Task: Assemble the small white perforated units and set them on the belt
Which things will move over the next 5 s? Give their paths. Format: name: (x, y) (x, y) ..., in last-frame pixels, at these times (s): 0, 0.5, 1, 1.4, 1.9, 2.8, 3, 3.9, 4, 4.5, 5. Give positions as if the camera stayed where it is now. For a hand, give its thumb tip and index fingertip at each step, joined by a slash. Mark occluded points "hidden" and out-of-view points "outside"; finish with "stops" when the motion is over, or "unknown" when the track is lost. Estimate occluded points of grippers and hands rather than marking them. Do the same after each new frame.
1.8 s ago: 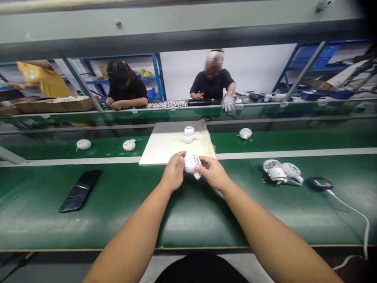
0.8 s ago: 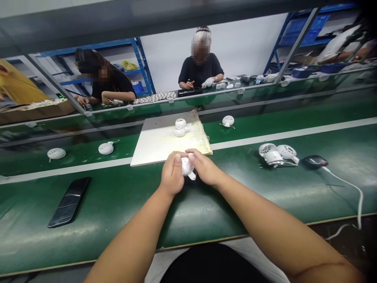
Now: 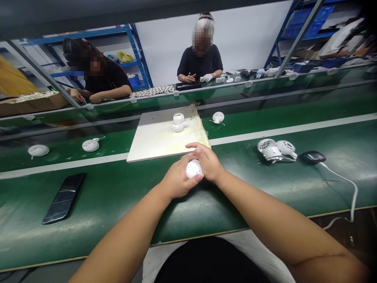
white round perforated unit: (194, 170) (155, 138) (72, 154) stops
white round perforated unit: (178, 127) (178, 127) (179, 125) (188, 141) (180, 155) (194, 173) (194, 172) (193, 171) (193, 172) (137, 128) (99, 138)
left hand: (203, 175)/(201, 157) (148, 134)/(148, 141) (175, 131)/(174, 120) (181, 129)/(183, 141) (166, 147)/(173, 141) (185, 158)/(197, 168) (187, 156)/(197, 166) (203, 178)/(202, 160) (205, 180)/(203, 162) (126, 124)/(131, 135) (181, 120)/(178, 112)
right hand: (194, 147)/(186, 148) (196, 141)/(194, 137) (195, 145)/(192, 141) (191, 150)/(188, 137) (181, 159)/(183, 167) (203, 150)/(186, 147) (199, 149)/(186, 147) (190, 153)/(183, 149) (189, 154)/(183, 150) (200, 140)/(196, 139) (200, 138)/(194, 143)

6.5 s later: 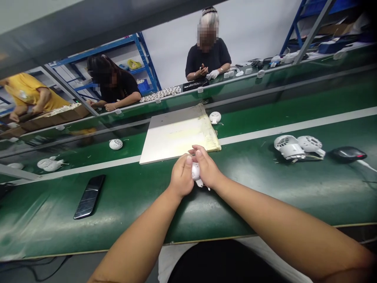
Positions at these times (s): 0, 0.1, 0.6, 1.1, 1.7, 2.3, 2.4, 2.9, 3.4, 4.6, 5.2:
white round perforated unit: (196, 171) (190, 164) (195, 172) (199, 175) (183, 156) (191, 161) (189, 161) (79, 159) stops
white round perforated unit: (215, 118) (215, 118) (215, 118) (215, 118) (215, 118) (215, 118) (215, 118) (215, 118) (213, 116) (180, 169) (198, 179)
left hand: (191, 157)/(201, 160) (183, 157)/(194, 154) (204, 177)/(204, 159) (212, 182)/(209, 163) (177, 158)/(182, 145) (195, 167)/(186, 162) (194, 165)/(187, 167) (127, 136)/(133, 141) (156, 147)/(161, 150) (166, 164)/(181, 157) (191, 171)/(205, 173)
right hand: (196, 151)/(191, 148) (188, 159)/(187, 151) (205, 150)/(200, 140) (199, 153)/(192, 155) (201, 146)/(197, 147) (194, 168)/(192, 152) (193, 169)/(191, 153) (201, 150)/(200, 144) (214, 127)/(212, 120) (188, 169)/(186, 172) (207, 153)/(197, 149)

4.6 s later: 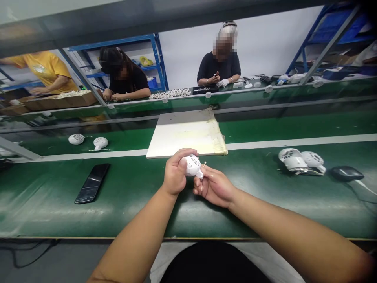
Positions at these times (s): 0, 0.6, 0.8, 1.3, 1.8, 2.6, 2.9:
white round perforated unit: (192, 166) (211, 175) (213, 178) (201, 165) (213, 173) (197, 157) (141, 135)
left hand: (183, 158)/(196, 154) (205, 168)/(216, 172) (208, 166)/(216, 176) (190, 153)/(196, 150) (217, 185)/(216, 162) (197, 156)/(196, 150) (144, 131)/(143, 136)
right hand: (200, 167)/(196, 170) (220, 154)/(208, 150) (223, 158)/(210, 150) (198, 167)/(201, 149) (215, 157)/(207, 151) (216, 151)/(209, 149) (207, 157)/(205, 153)

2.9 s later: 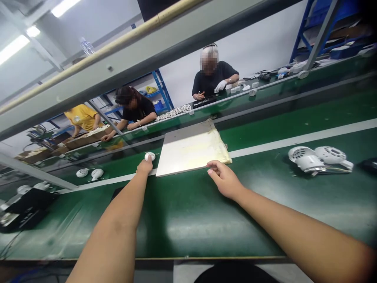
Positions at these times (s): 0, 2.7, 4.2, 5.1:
white round perforated unit: (150, 156) hidden hidden (119, 160)
white honeycomb grille cover: (299, 155) (299, 155) (233, 186) (235, 168)
white round motor housing with wire: (309, 163) (309, 163) (230, 182) (212, 170)
left hand: (152, 153)/(152, 157) (221, 174)/(221, 174) (225, 180)/(229, 174) (209, 175)/(209, 169)
right hand: (209, 170)/(207, 166) outside/(376, 100) (228, 190)/(227, 179) (236, 178)/(230, 161)

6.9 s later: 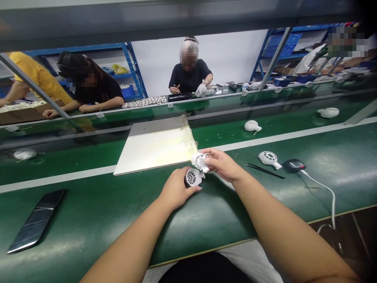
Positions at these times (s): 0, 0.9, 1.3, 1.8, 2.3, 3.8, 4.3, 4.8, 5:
white honeycomb grille cover: (193, 178) (187, 178) (188, 182) (186, 192) (186, 192) (188, 186) (186, 182) stops
white round motor housing with wire: (200, 161) (194, 171) (196, 161) (191, 166) (200, 158) (215, 155) (215, 155) (215, 156) (213, 153)
small white spoked insert: (203, 169) (199, 180) (198, 171) (192, 177) (191, 172) (195, 182) (209, 168) (216, 174) (216, 174)
left hand: (200, 190)/(193, 170) (197, 186)/(192, 172) (197, 186)/(195, 173) (192, 177)/(195, 183) (186, 175)/(188, 176) (196, 192)/(193, 181) (193, 186)/(188, 175) (194, 187)/(190, 175) (192, 187)/(188, 170)
right hand: (203, 161)/(201, 155) (198, 173)/(194, 161) (198, 165)/(199, 157) (194, 168)/(197, 163) (200, 163)/(205, 158) (199, 188)/(197, 181) (213, 172)/(213, 172) (217, 158)/(218, 150) (212, 159)/(213, 150)

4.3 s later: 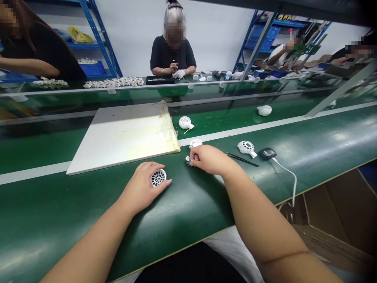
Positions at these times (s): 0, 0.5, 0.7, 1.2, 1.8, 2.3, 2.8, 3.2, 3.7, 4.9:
white round perforated unit: (185, 123) (185, 123) (185, 123) (185, 123) (185, 123) (185, 123) (185, 123) (185, 123) (181, 116) (127, 191)
white honeycomb grille cover: (158, 178) (158, 179) (157, 179) (153, 178) (155, 178) (154, 170) (201, 167) (220, 165) hidden (205, 163)
white round motor housing with wire: (196, 145) (196, 146) (194, 143) (166, 173) (165, 172) (200, 146) (205, 151) hidden hidden (207, 147)
small white spoked insert: (189, 160) (196, 165) (196, 165) (196, 165) (196, 165) (196, 165) hidden hidden hidden hidden
left hand: (170, 180)/(165, 168) (171, 182)/(167, 168) (170, 181)/(165, 162) (167, 179)/(164, 161) (165, 177)/(164, 162) (165, 175)/(161, 160) (206, 180)/(205, 155) (213, 164)/(220, 144) (181, 120)/(176, 111) (123, 173)/(147, 178)
right hand: (192, 164)/(193, 163) (197, 148)/(199, 139) (192, 149)/(194, 140) (170, 161)/(168, 170) (171, 161)/(170, 174) (199, 141)/(202, 145) (205, 132)/(203, 138) (215, 126)/(215, 126) (209, 130)/(204, 127) (146, 186)/(144, 186)

